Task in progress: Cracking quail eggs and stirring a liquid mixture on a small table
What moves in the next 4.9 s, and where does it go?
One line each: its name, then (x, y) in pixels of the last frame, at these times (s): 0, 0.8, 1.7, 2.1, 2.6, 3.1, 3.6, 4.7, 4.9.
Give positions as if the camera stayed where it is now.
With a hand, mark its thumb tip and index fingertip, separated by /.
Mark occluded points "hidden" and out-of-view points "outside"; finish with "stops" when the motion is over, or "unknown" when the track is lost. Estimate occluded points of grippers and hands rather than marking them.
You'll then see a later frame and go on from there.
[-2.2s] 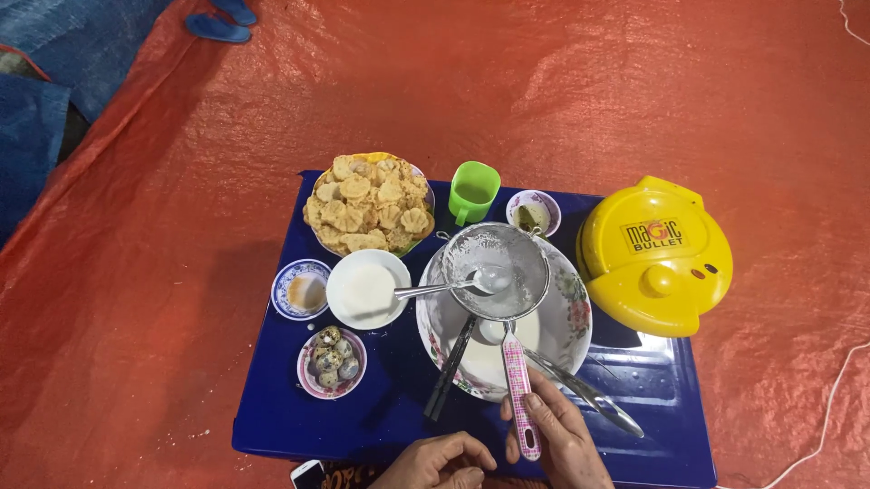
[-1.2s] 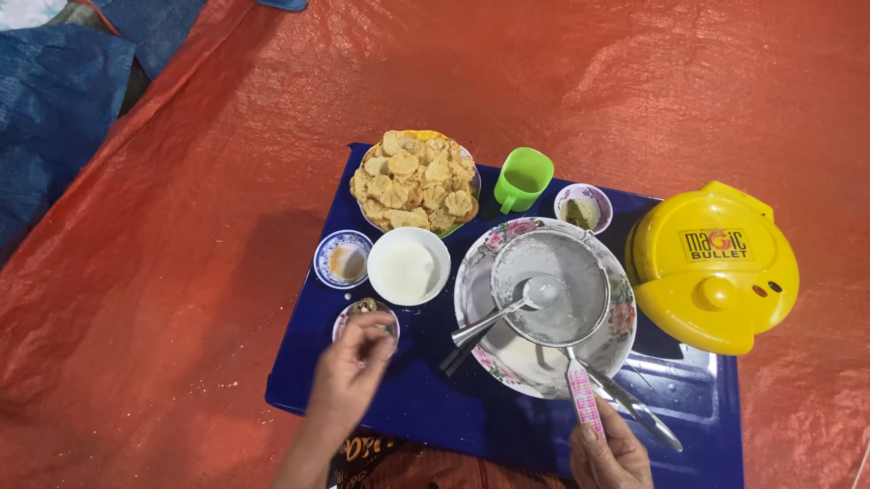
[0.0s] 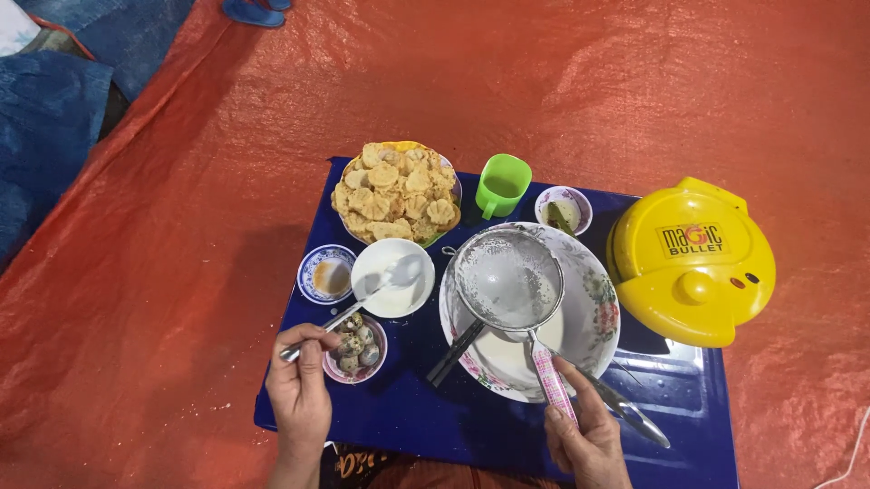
metal sieve with pink handle: (515, 299) (526, 295) (533, 294) (533, 295) (531, 295) (521, 303) (542, 300) (540, 308) (551, 301)
metal spoon: (364, 300) (358, 308) (351, 307) (345, 305) (445, 279) (495, 317) (511, 333) (498, 326) (494, 325)
left hand: (308, 343)/(321, 336) (330, 343)/(338, 330) (306, 330)/(318, 324) (297, 334)/(310, 326) (399, 304)/(409, 296) (486, 347)/(502, 331) (491, 370)/(494, 359) (490, 358)/(492, 349) (451, 341)/(462, 337)
right hand: (549, 408)/(556, 356) (588, 419)/(588, 364) (594, 420)/(607, 383) (590, 419)/(598, 387) (589, 416)/(590, 386) (598, 434)/(598, 410) (618, 452)/(618, 440) (619, 457)/(620, 453) (627, 456)/(627, 449)

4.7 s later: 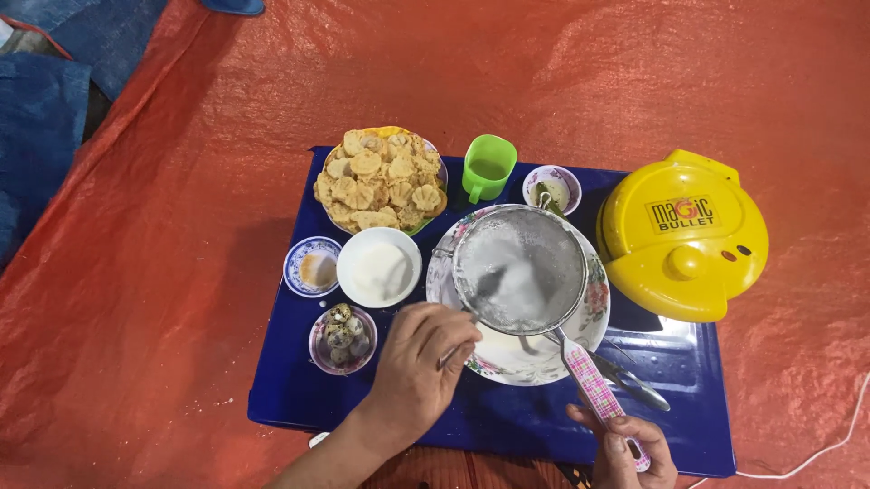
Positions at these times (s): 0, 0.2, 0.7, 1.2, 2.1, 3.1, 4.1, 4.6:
metal sieve with pink handle: (530, 289) (541, 282) (538, 289) (533, 291) (522, 295) (525, 289) (526, 299) (550, 295)
metal spoon: (481, 310) (478, 309) (329, 292) (327, 295) (341, 279) (487, 322) (474, 302) (334, 295)
left hand: (474, 342)/(476, 333) (435, 327)/(447, 323) (292, 320)/(302, 312) (301, 318)/(310, 309) (285, 297)/(295, 289) (459, 353)/(467, 346) (465, 337)/(468, 332) (303, 328)/(309, 315)
right hand: (613, 435)/(613, 431) (620, 433)/(621, 426) (625, 424)/(623, 421) (621, 423)/(618, 421) (614, 425)/(608, 418) (610, 435)/(609, 428) (618, 436)/(617, 429) (625, 420)/(631, 426)

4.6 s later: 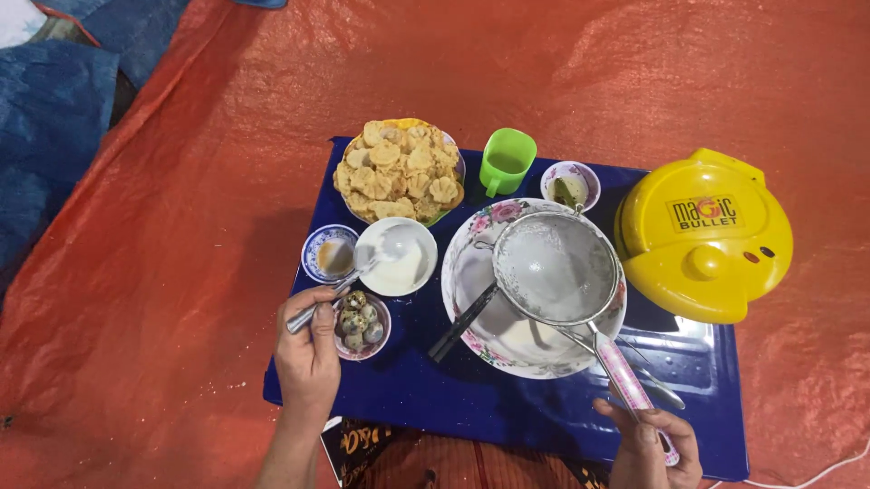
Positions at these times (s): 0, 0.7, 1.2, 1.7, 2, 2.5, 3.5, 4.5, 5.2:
metal sieve with pink handle: (565, 288) (553, 289) (549, 290) (540, 295) (539, 296) (530, 296) (553, 291) (538, 293) (540, 295)
metal spoon: (352, 278) (329, 281) (321, 281) (478, 290) (480, 290) (478, 284) (356, 278) (347, 280) (303, 284)
left hand: (321, 309)/(327, 297) (286, 302)/(296, 296) (269, 302)/(281, 297) (472, 334)/(474, 316) (463, 323)/(469, 316) (471, 323)/(478, 317) (325, 308)/(335, 296) (315, 300)/(326, 294) (252, 305)/(262, 300)
right hand: (639, 416)/(644, 423) (640, 419)/(637, 420) (637, 425)/(634, 416) (630, 436)/(629, 427) (629, 434)/(629, 429) (619, 426)/(619, 426) (641, 425)/(639, 421) (628, 420)/(628, 418) (627, 423)/(629, 422)

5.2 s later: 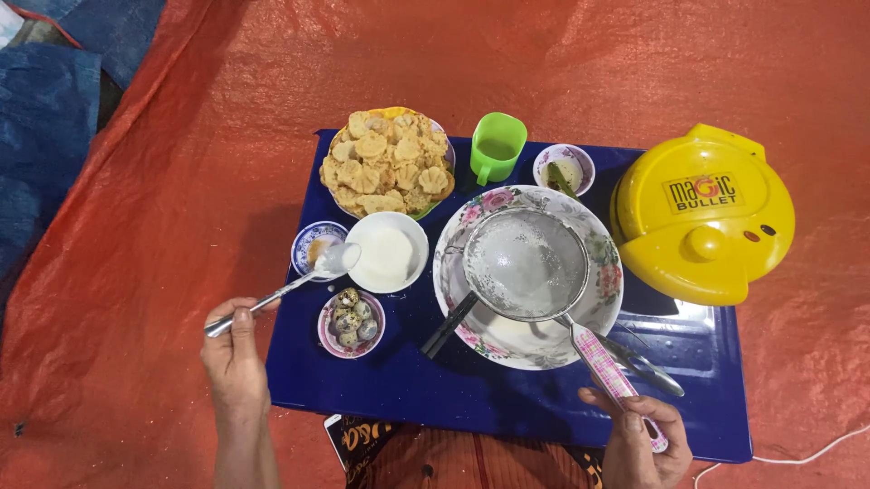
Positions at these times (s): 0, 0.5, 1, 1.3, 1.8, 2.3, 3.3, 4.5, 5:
metal sieve with pink handle: (536, 284) (530, 286) (524, 290) (529, 289) (536, 276) (535, 273) (471, 261) (379, 269) (378, 270)
metal spoon: (292, 285) (460, 277) (474, 307) (464, 284) (496, 315) (510, 305) (441, 262) (357, 257) (357, 257)
left hand: (241, 310)/(252, 305) (436, 314)/(438, 299) (467, 333)/(471, 321) (461, 321)/(464, 308) (483, 347)/(488, 340) (496, 368)/(487, 311) (516, 362)/(531, 330) (335, 335)/(338, 302) (345, 348)/(328, 305)
right hand: (627, 411)/(629, 410) (630, 421)/(629, 414) (625, 423)/(625, 415) (634, 415)/(633, 417) (637, 411)/(633, 408) (629, 406)/(626, 396) (588, 446)/(569, 418) (617, 397)/(609, 388) (610, 399)/(607, 385)

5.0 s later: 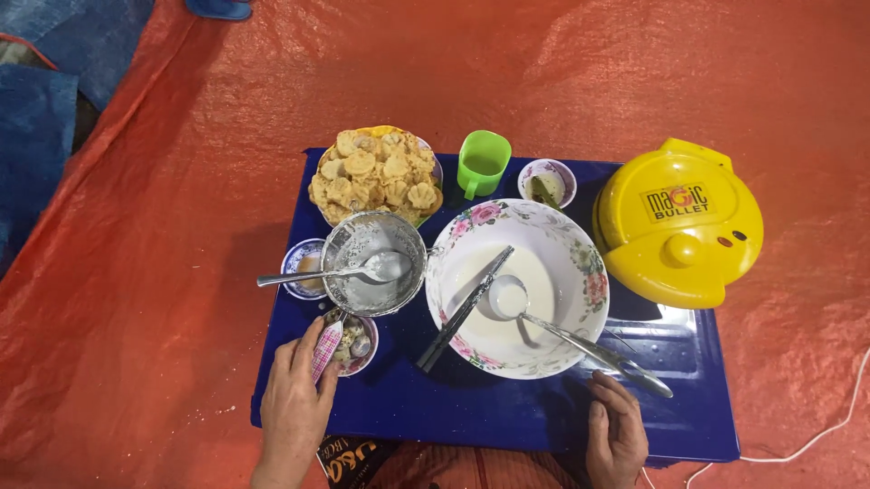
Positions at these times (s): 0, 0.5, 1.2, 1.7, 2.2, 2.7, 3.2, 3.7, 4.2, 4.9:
pair of black chopsticks: (466, 307) (466, 307) (473, 305) (455, 316) (414, 322) (433, 259) (487, 316) (517, 342) (509, 338) (456, 322)
metal ladle: (568, 337) (568, 337) (568, 337) (561, 327) (502, 255) (513, 183) (608, 295) (667, 278) (642, 277) (554, 295)
left hand: (336, 363)/(319, 321) (340, 362)/(323, 319) (454, 384)/(431, 334) (444, 359)/(445, 339) (411, 391)/(422, 369) (424, 351)/(433, 345) (444, 379)/(449, 369) (427, 388)/(430, 376) (441, 383)/(446, 372) (465, 353)/(466, 346)
right hand: (599, 403)/(595, 390) (594, 402)/(590, 389) (612, 402)/(627, 374) (636, 359)/(623, 338) (546, 333)/(536, 325) (559, 308)/(546, 302) (635, 352)/(613, 337) (635, 299)/(621, 282) (630, 351)/(617, 342) (576, 356)/(558, 335)

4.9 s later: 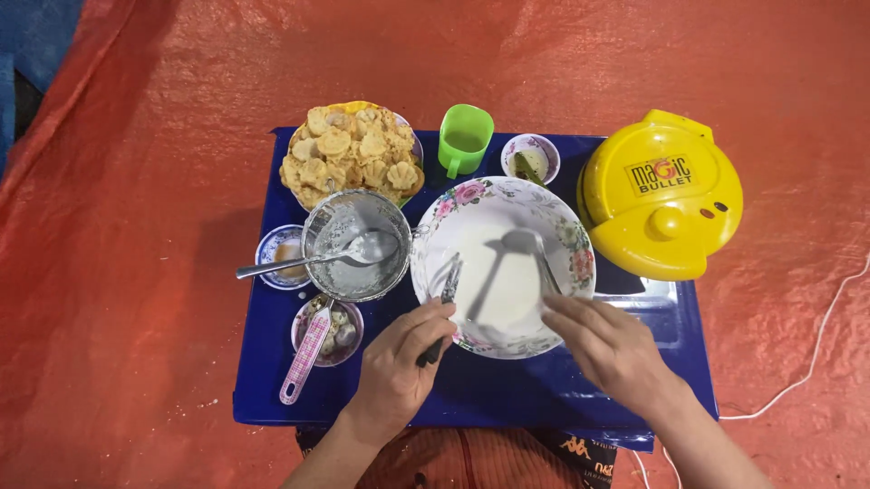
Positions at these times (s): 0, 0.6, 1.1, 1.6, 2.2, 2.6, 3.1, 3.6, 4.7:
pair of black chopsticks: (443, 307) (411, 331) (457, 314) (412, 317) (414, 320) (441, 321) (428, 318) (429, 304) (447, 299)
metal ladle: (549, 274) (548, 264) (567, 266) (532, 285) (536, 278) (576, 293) (561, 266) (537, 302) (535, 308)
left hand: (452, 336)/(452, 329) (396, 372)/(403, 359) (456, 347)/(458, 337) (393, 363)/(400, 353) (395, 361)/(400, 350) (437, 362)/(438, 349) (411, 362)/(415, 353) (417, 351)/(424, 342) (424, 380)/(424, 363)
right hand: (562, 332)/(545, 312) (621, 271)/(622, 258) (634, 355)/(628, 348) (590, 316)/(574, 303) (570, 320)/(562, 302) (602, 341)/(602, 331) (585, 307)/(581, 291) (592, 347)/(583, 328) (695, 215)/(699, 165)

